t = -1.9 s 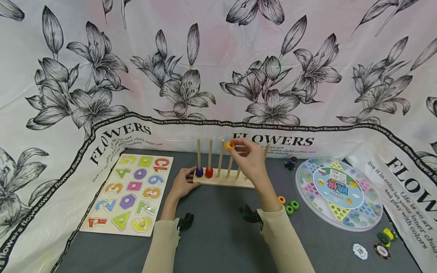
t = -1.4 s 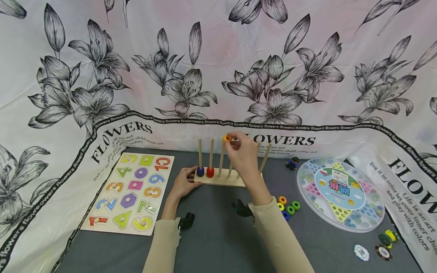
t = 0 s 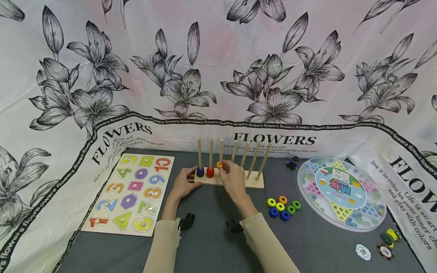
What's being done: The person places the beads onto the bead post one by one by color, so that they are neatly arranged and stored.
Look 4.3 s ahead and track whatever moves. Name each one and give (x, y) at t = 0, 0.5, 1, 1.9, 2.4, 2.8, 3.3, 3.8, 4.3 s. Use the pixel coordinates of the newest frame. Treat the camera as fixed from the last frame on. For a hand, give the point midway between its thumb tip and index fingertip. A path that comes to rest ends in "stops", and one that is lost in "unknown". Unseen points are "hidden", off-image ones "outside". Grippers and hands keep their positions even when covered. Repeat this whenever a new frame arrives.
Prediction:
orange wooden bead: (220, 165) (220, 172) stops
orange wooden bead: (283, 200) (283, 200) (283, 200) (283, 200) (283, 200) (282, 198) (280, 198) (276, 188) (258, 173)
right hand: (224, 165) (224, 172) (225, 176) (269, 182) (282, 195) (283, 197) (281, 196) (277, 187) (260, 172)

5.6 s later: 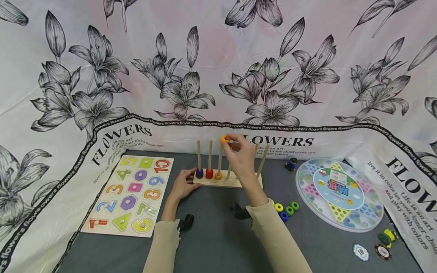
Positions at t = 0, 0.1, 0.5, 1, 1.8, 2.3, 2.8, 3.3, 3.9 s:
orange wooden bead: (225, 140) (224, 139) (221, 143) (220, 155) (218, 170) stops
right hand: (227, 139) (226, 138) (224, 141) (223, 153) (223, 170) (225, 175) (240, 175) (271, 183) (300, 199)

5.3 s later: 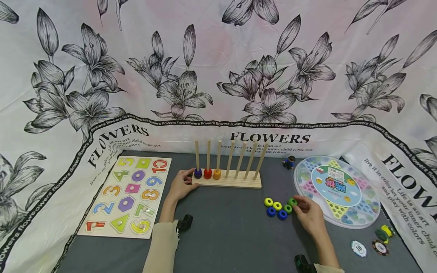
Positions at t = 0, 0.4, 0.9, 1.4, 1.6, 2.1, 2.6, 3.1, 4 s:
green wooden bead: (293, 202) (287, 190) (260, 174) (243, 158) (240, 154) (237, 143) (235, 140) (235, 139) (229, 163)
right hand: (295, 200) (289, 188) (264, 172) (248, 158) (245, 154) (241, 143) (239, 139) (238, 138) (232, 161)

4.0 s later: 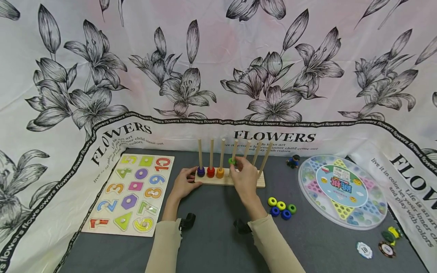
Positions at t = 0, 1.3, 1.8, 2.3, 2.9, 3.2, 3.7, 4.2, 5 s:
green wooden bead: (232, 162) (229, 175) stops
green wooden bead: (292, 209) (292, 209) (292, 209) (292, 209) (293, 207) (292, 198) (278, 184) (263, 167) (243, 143)
right hand: (235, 160) (244, 177) (285, 185) (293, 202) (294, 205) (293, 195) (279, 182) (266, 166) (246, 142)

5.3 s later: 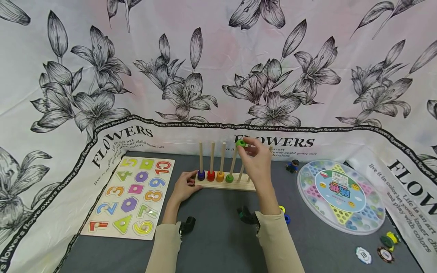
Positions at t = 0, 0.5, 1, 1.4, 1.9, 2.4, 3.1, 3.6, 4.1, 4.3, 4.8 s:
green wooden bead: (241, 143) (237, 144) (234, 153) (234, 161) (234, 162) (233, 165) (231, 176) stops
right hand: (243, 143) (239, 143) (237, 151) (235, 160) (235, 162) (235, 164) (233, 174) (244, 177) (277, 195) (283, 203) (287, 211)

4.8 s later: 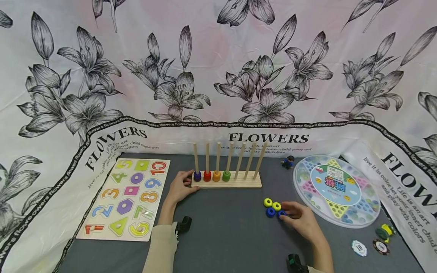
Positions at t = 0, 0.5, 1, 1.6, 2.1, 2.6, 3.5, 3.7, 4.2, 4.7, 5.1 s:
yellow wooden bead: (277, 206) (276, 206) (275, 201) (260, 167) (248, 145) (243, 142) (238, 163) (238, 168) (236, 176) stops
right hand: (282, 208) (279, 203) (278, 198) (265, 165) (254, 144) (247, 141) (242, 162) (241, 167) (240, 177) (250, 179) (265, 185)

